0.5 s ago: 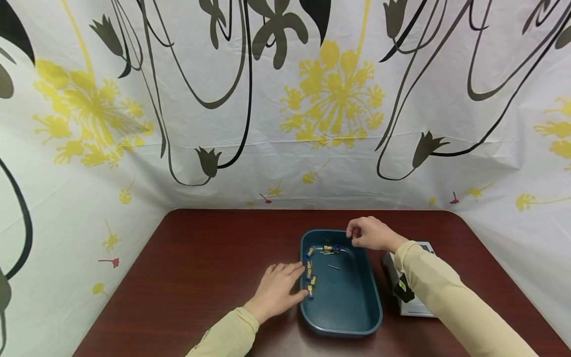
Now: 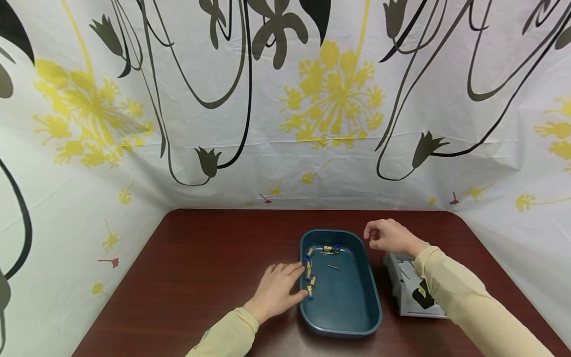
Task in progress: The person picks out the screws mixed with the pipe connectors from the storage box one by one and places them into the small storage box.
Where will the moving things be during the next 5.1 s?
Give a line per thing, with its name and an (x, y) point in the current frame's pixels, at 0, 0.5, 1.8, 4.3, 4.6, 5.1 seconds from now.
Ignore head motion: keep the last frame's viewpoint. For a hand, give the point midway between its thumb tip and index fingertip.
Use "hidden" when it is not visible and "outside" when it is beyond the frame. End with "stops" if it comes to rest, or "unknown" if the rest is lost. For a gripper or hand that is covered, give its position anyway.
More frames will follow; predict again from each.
thin metal screw: (368, 242) (387, 244) hidden hidden hidden hidden
right hand: (374, 242) (393, 244) (394, 242) (336, 267) stops

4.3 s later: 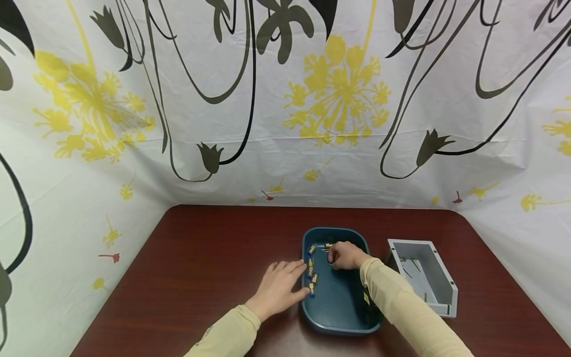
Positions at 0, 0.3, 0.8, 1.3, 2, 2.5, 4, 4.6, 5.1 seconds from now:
thin metal screw: hidden hidden (329, 265) (327, 258) (333, 250) (349, 247) (407, 250) hidden hidden
right hand: (338, 265) (337, 265) (335, 265) (333, 259) (342, 252) (359, 249) (413, 251) (414, 252) (400, 242)

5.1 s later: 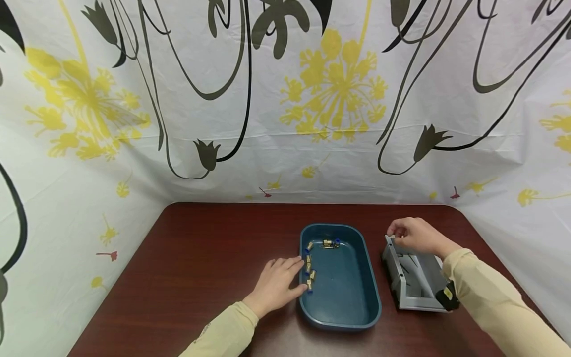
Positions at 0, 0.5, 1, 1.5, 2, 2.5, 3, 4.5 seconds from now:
right hand: (398, 239) (353, 233) (333, 239) (330, 242) (332, 245) (332, 251) (331, 254) (332, 248)

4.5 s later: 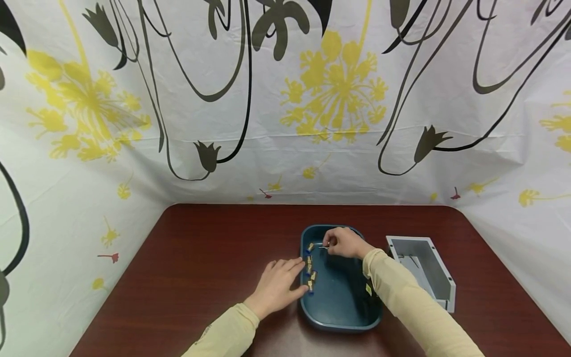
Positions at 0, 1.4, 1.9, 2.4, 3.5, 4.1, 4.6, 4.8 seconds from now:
thin metal screw: (324, 248) (364, 244) (385, 243) (402, 245) hidden hidden hidden hidden
right hand: (332, 249) (371, 246) (392, 245) (409, 248) (402, 242) (363, 231) (336, 236) (332, 239)

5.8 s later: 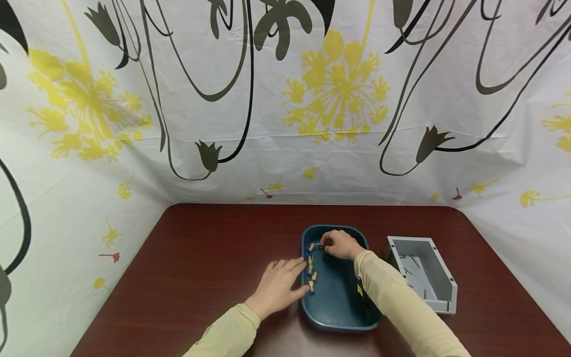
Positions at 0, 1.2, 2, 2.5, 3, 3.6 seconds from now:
thin metal screw: (324, 247) (321, 253) (322, 258) (324, 249) (333, 244) (349, 246)
right hand: (328, 247) (325, 256) (326, 259) (329, 249) (339, 244) (355, 245)

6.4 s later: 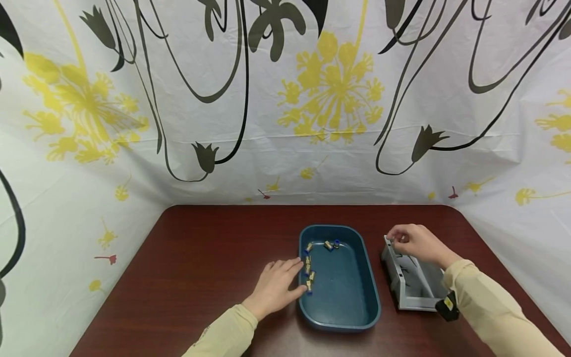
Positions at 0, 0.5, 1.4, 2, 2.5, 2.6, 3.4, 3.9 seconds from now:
thin metal screw: (317, 243) (317, 243) hidden hidden hidden hidden (312, 262) (313, 266)
right hand: (396, 243) (346, 233) (315, 251) (313, 253) (313, 255) (315, 255) (316, 262) (319, 266)

